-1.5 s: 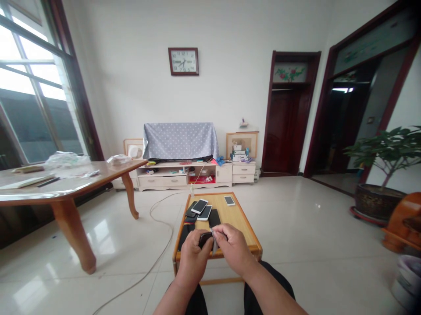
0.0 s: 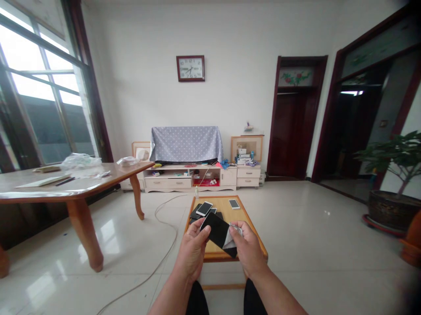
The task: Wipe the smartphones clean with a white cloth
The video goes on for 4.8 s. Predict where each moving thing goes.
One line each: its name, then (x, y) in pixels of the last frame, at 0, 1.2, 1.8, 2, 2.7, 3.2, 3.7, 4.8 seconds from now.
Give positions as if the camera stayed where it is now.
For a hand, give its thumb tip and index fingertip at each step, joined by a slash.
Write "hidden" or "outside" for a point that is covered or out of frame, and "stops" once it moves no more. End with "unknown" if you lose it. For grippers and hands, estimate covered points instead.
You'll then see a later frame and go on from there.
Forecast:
black smartphone: (218, 231) (218, 236) (221, 238) (220, 234) (219, 233) (217, 231) (220, 242) (225, 251)
small white cloth: (231, 237) (221, 233) (225, 231) (222, 238) (221, 219) (213, 228) (217, 227) (222, 229)
left hand: (209, 227)/(209, 221) (221, 240)/(225, 240) (222, 237)/(224, 235) (220, 232)/(221, 231) (215, 229)/(220, 237) (211, 229)/(218, 234) (213, 229)/(219, 237) (215, 229)/(219, 240)
right hand: (232, 227)/(230, 226) (226, 231)/(221, 229) (229, 224)/(225, 221) (225, 233)/(222, 233) (225, 227)/(219, 225) (220, 231)/(213, 226) (224, 229)/(219, 228) (227, 230)/(224, 230)

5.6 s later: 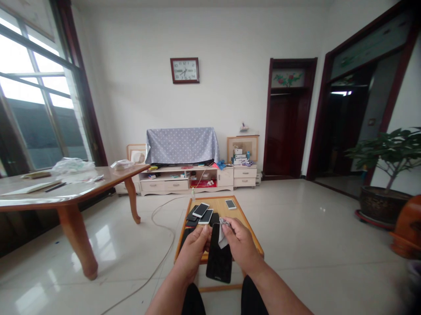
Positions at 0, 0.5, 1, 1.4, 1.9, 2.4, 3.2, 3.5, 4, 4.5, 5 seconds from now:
black smartphone: (220, 254) (222, 233) (220, 229) (223, 228) (216, 234) (215, 233) (220, 233) (218, 235) (212, 242) (222, 252) (224, 246)
small white cloth: (223, 234) (234, 220) (221, 228) (210, 239) (217, 234) (220, 231) (214, 240) (226, 233) (217, 242) (220, 241) (226, 231)
right hand: (225, 225)/(220, 219) (239, 212)/(238, 210) (228, 225)/(222, 221) (218, 235)/(213, 234) (219, 232)/(216, 234) (222, 229)/(219, 233) (219, 236)/(216, 238) (228, 226)/(226, 231) (220, 239)/(214, 236) (220, 236)/(219, 238) (230, 223)/(226, 229)

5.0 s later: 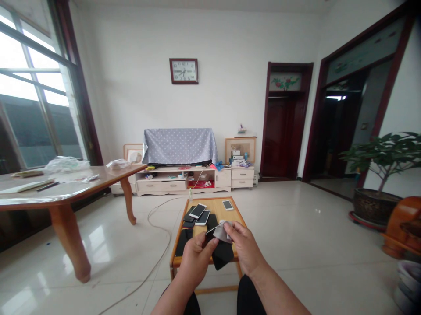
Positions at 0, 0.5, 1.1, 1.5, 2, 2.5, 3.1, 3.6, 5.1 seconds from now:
black smartphone: (220, 247) (215, 237) (217, 250) (216, 255) (219, 234) (216, 234) (214, 236) (209, 238) (193, 240)
small white cloth: (222, 232) (218, 232) (229, 229) (224, 239) (230, 230) (230, 228) (220, 230) (208, 238) (197, 238)
left hand: (217, 240)/(218, 243) (213, 243)/(215, 248) (215, 239)/(215, 242) (216, 236)/(220, 234) (226, 251)/(207, 224) (215, 247)/(208, 228) (211, 249)/(206, 229) (207, 250)/(202, 231) (195, 253)/(183, 235)
right hand: (227, 224)/(222, 230) (221, 230)/(216, 226) (230, 223)/(227, 219) (223, 231)/(218, 228) (233, 221)/(228, 224) (231, 225)/(230, 221) (223, 235)/(218, 231) (214, 239)/(206, 236) (202, 241)/(197, 237)

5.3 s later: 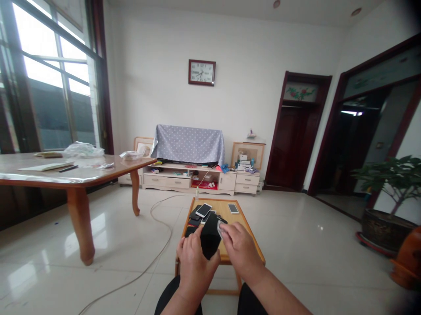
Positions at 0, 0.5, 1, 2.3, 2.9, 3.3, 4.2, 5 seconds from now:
black smartphone: (211, 234) (213, 239) (215, 234) (233, 232) (237, 237) (239, 241) (234, 235) (228, 229)
small white cloth: (220, 228) (219, 233) (233, 227) (228, 235) (246, 226) (245, 227) (236, 233) (225, 255)
left hand: (212, 248)/(202, 229) (213, 251)/(206, 232) (219, 249)/(209, 229) (234, 239)/(238, 236) unknown
right hand: (223, 236)/(217, 231) (223, 236)/(218, 236) (235, 219)/(233, 221) (236, 232)/(231, 230) (248, 223)/(245, 221) (249, 222)/(245, 221) (243, 234)/(239, 234) (232, 248)/(229, 250)

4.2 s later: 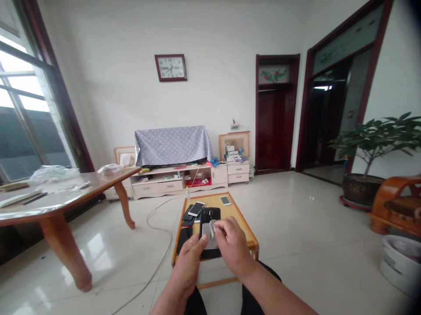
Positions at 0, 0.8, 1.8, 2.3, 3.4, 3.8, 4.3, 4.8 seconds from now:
black smartphone: (210, 233) (205, 228) (216, 230) (214, 235) (206, 240) (202, 243) (200, 243) (190, 242)
small white cloth: (212, 230) (204, 254) (228, 238) (230, 239) (217, 227) (210, 224) (205, 219) (200, 226)
left hand: (208, 234)/(213, 227) (201, 229)/(206, 225) (212, 246)/(209, 225) (214, 249)/(203, 230) (207, 252)/(197, 237) (205, 253)/(194, 240) (202, 254)/(191, 242) (193, 253)/(181, 242)
right hand: (220, 230)/(215, 230) (210, 246)/(208, 248) (224, 222)/(223, 224) (227, 222)/(226, 223) (220, 230)/(217, 229) (212, 231)/(207, 229) (208, 223)/(203, 223) (202, 234)/(198, 236)

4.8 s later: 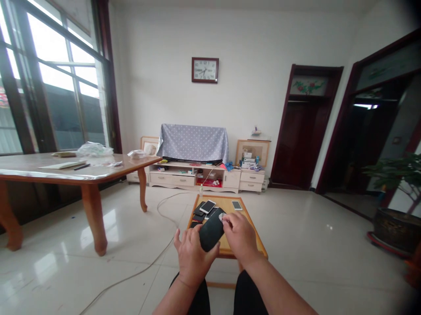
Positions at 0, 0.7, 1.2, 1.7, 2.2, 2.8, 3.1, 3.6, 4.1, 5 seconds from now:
small white cloth: (223, 218) (213, 224) (214, 222) (203, 237) (207, 239) (221, 227) (219, 219) (206, 228) (222, 214) (217, 227)
right hand: (224, 225)/(220, 226) (215, 228)/(212, 228) (215, 228)/(212, 230) (209, 235)/(206, 238) (215, 240)/(208, 241) (221, 242)/(213, 235) (211, 247)/(208, 231) (205, 251)/(199, 241) (212, 236)/(210, 223) (213, 250)/(210, 232)

